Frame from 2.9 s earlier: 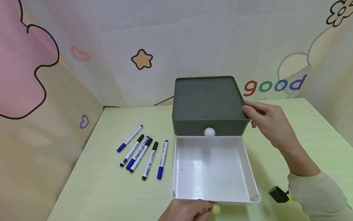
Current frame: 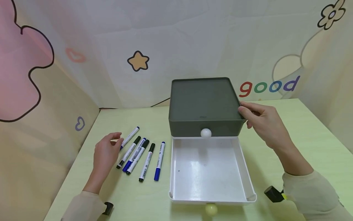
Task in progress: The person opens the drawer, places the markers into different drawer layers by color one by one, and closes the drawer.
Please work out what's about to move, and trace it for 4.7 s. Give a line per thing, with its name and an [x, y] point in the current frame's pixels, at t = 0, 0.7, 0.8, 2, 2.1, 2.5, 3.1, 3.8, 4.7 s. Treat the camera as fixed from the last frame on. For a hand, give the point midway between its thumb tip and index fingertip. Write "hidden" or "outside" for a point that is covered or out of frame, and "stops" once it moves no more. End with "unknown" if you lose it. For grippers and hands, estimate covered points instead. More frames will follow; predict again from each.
white marker with blue cap: [127, 140] [128, 139] [128, 139] [126, 138] [125, 138] [126, 132] [127, 129] [135, 124] [174, 139]
left hand: [127, 134] [130, 134] [131, 134] [131, 137] [131, 136] [131, 132] [132, 129] [137, 127] [172, 145]

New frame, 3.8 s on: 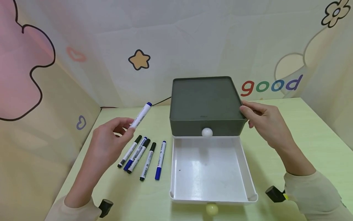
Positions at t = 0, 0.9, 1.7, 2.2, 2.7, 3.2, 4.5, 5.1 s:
white marker with blue cap: [136, 123] [175, 139] [208, 176] [212, 185] [212, 198] stops
left hand: [138, 126] [173, 144] [205, 172] [210, 180] [209, 183] [205, 171] [146, 138] [129, 134]

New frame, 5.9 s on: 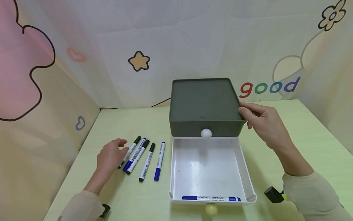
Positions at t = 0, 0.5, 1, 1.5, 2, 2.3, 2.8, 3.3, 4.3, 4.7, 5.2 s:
white marker with black cap: [130, 152] [130, 150] [130, 151] [130, 151] [126, 148] [125, 144] [122, 139] [125, 137] [151, 143] [173, 147] [192, 157]
left hand: [132, 144] [134, 147] [135, 148] [134, 148] [131, 146] [130, 143] [128, 138] [131, 136] [156, 143] [173, 151] [190, 158]

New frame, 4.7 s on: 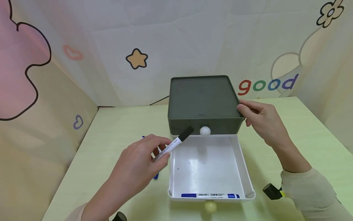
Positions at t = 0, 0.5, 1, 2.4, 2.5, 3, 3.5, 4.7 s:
white marker with black cap: [172, 145] [191, 155] [204, 168] [210, 183] [209, 188] stops
left hand: [172, 149] [189, 157] [202, 166] [208, 177] [207, 176] [206, 173] [199, 162] [165, 145]

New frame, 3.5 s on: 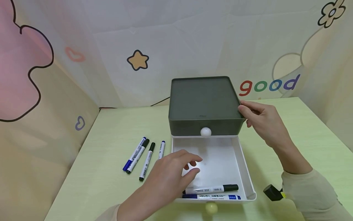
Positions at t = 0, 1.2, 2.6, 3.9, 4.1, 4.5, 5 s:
left hand: [200, 163] [166, 146] [136, 140] [138, 147] stops

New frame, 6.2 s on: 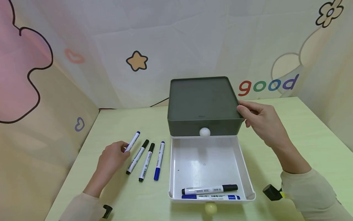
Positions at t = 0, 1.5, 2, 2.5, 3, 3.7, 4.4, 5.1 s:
white marker with blue cap: [129, 147] [130, 142] [130, 142] [131, 145] [132, 148] [132, 150] [141, 149] [165, 145]
left hand: [133, 147] [135, 143] [135, 143] [136, 146] [138, 147] [138, 149] [146, 149] [167, 148]

